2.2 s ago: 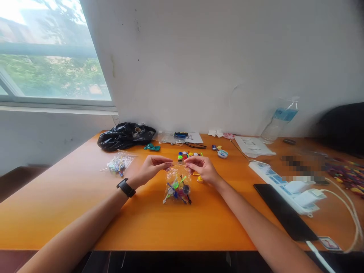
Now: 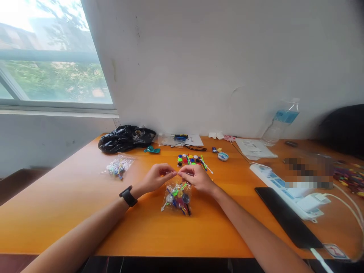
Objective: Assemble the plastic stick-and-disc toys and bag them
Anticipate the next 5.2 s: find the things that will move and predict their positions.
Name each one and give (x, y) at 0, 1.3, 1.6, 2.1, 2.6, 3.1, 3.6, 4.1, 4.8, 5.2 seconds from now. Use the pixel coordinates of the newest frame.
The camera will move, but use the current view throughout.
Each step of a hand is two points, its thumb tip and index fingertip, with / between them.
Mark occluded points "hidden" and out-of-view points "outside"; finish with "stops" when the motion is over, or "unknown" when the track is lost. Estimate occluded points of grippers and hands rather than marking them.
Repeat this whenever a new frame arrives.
clear zip bag of colorful toys: (177, 196) (176, 191) (179, 195) (175, 190) (174, 196) (174, 193) (175, 192) (176, 181) (168, 179) (137, 169)
left hand: (178, 174)/(177, 176) (176, 173)/(176, 169) (178, 176)/(176, 178) (175, 173)/(169, 176) (178, 176)/(173, 181) (176, 176)/(165, 181) (175, 173)/(169, 179) (176, 172)/(176, 172) (168, 164)/(169, 167) (139, 154)/(142, 149)
right hand: (177, 174)/(178, 177) (181, 172)/(180, 168) (178, 175)/(180, 181) (183, 172)/(185, 176) (179, 177)/(182, 182) (182, 174)/(183, 180) (182, 173)/(184, 178) (184, 166)/(185, 170) (179, 171)/(177, 167) (186, 170)/(181, 168)

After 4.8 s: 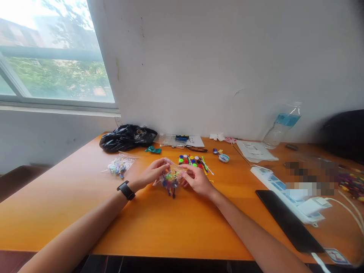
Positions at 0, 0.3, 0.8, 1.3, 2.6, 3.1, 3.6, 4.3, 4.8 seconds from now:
clear zip bag of colorful toys: (170, 179) (139, 168) (142, 164) hidden (121, 165) stops
clear bag of pale plastic toys: (121, 166) (121, 166) (112, 163) (101, 164) stops
yellow plastic stick: hidden hidden (197, 178) (197, 181) (183, 181) (183, 181) (185, 172) (184, 170) (183, 169)
yellow plastic disc: hidden hidden (201, 183) (200, 183) (183, 185) stops
left hand: (170, 164)/(170, 167) (140, 154)/(144, 149) (148, 169)/(144, 163) (142, 160)/(142, 152) unknown
right hand: (180, 171)/(178, 167) (187, 171)/(181, 169) (197, 169)/(199, 173) (202, 187)/(203, 183) (189, 183)/(190, 184) (189, 183)/(190, 184) (190, 175)/(191, 178) (192, 174)/(191, 174) (189, 174)/(188, 178)

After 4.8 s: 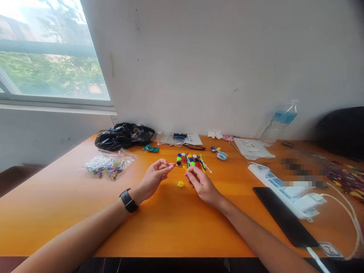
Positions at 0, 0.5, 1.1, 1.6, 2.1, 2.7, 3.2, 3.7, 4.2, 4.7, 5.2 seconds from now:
yellow plastic stick: (181, 168) (182, 171) (182, 171) (183, 171) (182, 171) (182, 175) (181, 176) (181, 176) (179, 182) stops
left hand: (174, 166)/(166, 167) (178, 172)/(169, 173) (180, 172)/(172, 175) (180, 172)/(171, 175) (182, 173)/(172, 176) (181, 176)/(179, 170) (179, 171)/(177, 177) (170, 169)/(171, 167) (180, 186)/(182, 183) (181, 186)/(179, 185) (182, 186)/(176, 189)
right hand: (187, 172)/(186, 177) (184, 176)/(182, 182) (184, 175)/(182, 182) (184, 175)/(182, 182) (184, 176)/(182, 181) (183, 180)/(181, 184) (185, 178)/(181, 182) (188, 177)/(183, 175) (182, 182)/(181, 182) (182, 182)/(181, 183) (186, 185)/(183, 187)

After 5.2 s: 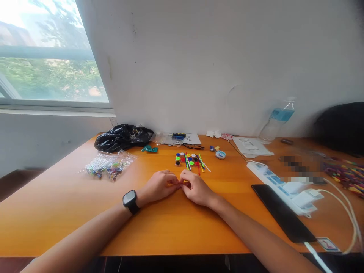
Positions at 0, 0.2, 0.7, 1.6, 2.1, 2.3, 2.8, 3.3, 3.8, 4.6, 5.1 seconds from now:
yellow plastic stick: (177, 184) (178, 183) (179, 182) (179, 182) (179, 182) (179, 182) (177, 180) (163, 170) (149, 160) stops
yellow plastic disc: hidden hidden (179, 183) (179, 183) (179, 183) (179, 183) (173, 181) (160, 171) (149, 161) stops
lime green plastic stick: (187, 162) (187, 162) (187, 162) (187, 162) (187, 162) (186, 167) (184, 170) (182, 175) (183, 171) (183, 161) (182, 161)
left hand: (180, 185)/(175, 188) (180, 185)/(176, 187) (170, 167)/(171, 163) (165, 176)/(169, 161) (178, 188)/(181, 169) (182, 199)/(186, 174) (178, 187)/(177, 187) (158, 166)/(161, 164) (171, 177)/(173, 173) (171, 178)/(176, 174) (171, 178)/(177, 174)
right hand: (184, 185)/(181, 186) (184, 184)/(181, 186) (186, 170)/(185, 175) (193, 173)/(186, 169) (191, 175)/(184, 173) (190, 177)/(184, 178) (189, 179)/(188, 181) (192, 178)/(187, 177) (194, 174)/(187, 175) (188, 172)/(182, 167) (185, 175)/(182, 165)

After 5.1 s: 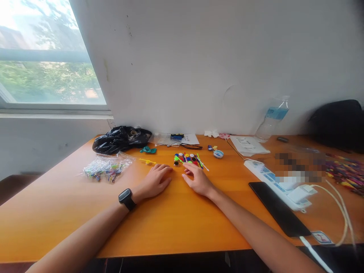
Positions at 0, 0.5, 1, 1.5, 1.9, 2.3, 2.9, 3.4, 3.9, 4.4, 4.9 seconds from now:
lime green plastic stick: (181, 161) (180, 161) (177, 164) (179, 171) (181, 169) (182, 169) (178, 178) stops
lime green plastic disc: (176, 159) (176, 159) (176, 167) (176, 176) (176, 185) (177, 181) stops
left hand: (170, 178)/(176, 174) (170, 178)/(174, 170) (169, 176)/(169, 159) (172, 174)/(174, 170) (178, 184)/(181, 184) (175, 180)/(175, 175) (173, 180)/(179, 179) (176, 182)/(180, 183) (178, 186)/(181, 184) (177, 181)/(179, 171) (175, 175)/(178, 166)
right hand: (184, 175)/(181, 165) (183, 176)/(179, 167) (183, 174)/(180, 170) (187, 171)/(185, 172) (189, 168)/(187, 169) (189, 167)/(187, 167) (184, 176)/(185, 178) (184, 178)/(186, 180) (184, 180)/(187, 181) (186, 170)/(186, 172) (192, 163)/(192, 173)

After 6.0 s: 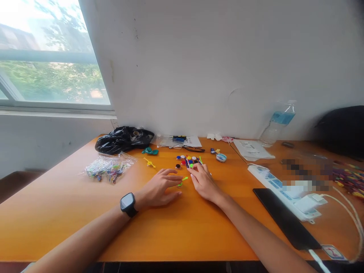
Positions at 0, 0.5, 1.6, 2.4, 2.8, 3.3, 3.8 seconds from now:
lime green plastic stick: (181, 182) (172, 182) (166, 164) (158, 164) (154, 164) stops
lime green plastic disc: (179, 184) (172, 183) hidden hidden (154, 165) stops
dark blue plastic stick: (187, 162) (186, 163) (181, 174) (178, 178) (176, 182) (178, 181) (177, 176)
left hand: (181, 194)/(186, 185) (176, 185)/(177, 183) (165, 172)/(169, 165) (167, 174)/(167, 163) (173, 181)/(179, 183) (173, 181)/(171, 185) (170, 175)/(169, 176)
right hand: (192, 174)/(186, 171) (189, 177)/(184, 173) (185, 188)/(183, 187) (183, 190)/(178, 187) (184, 190)/(176, 186) (188, 182)/(181, 183) (189, 179)/(185, 181)

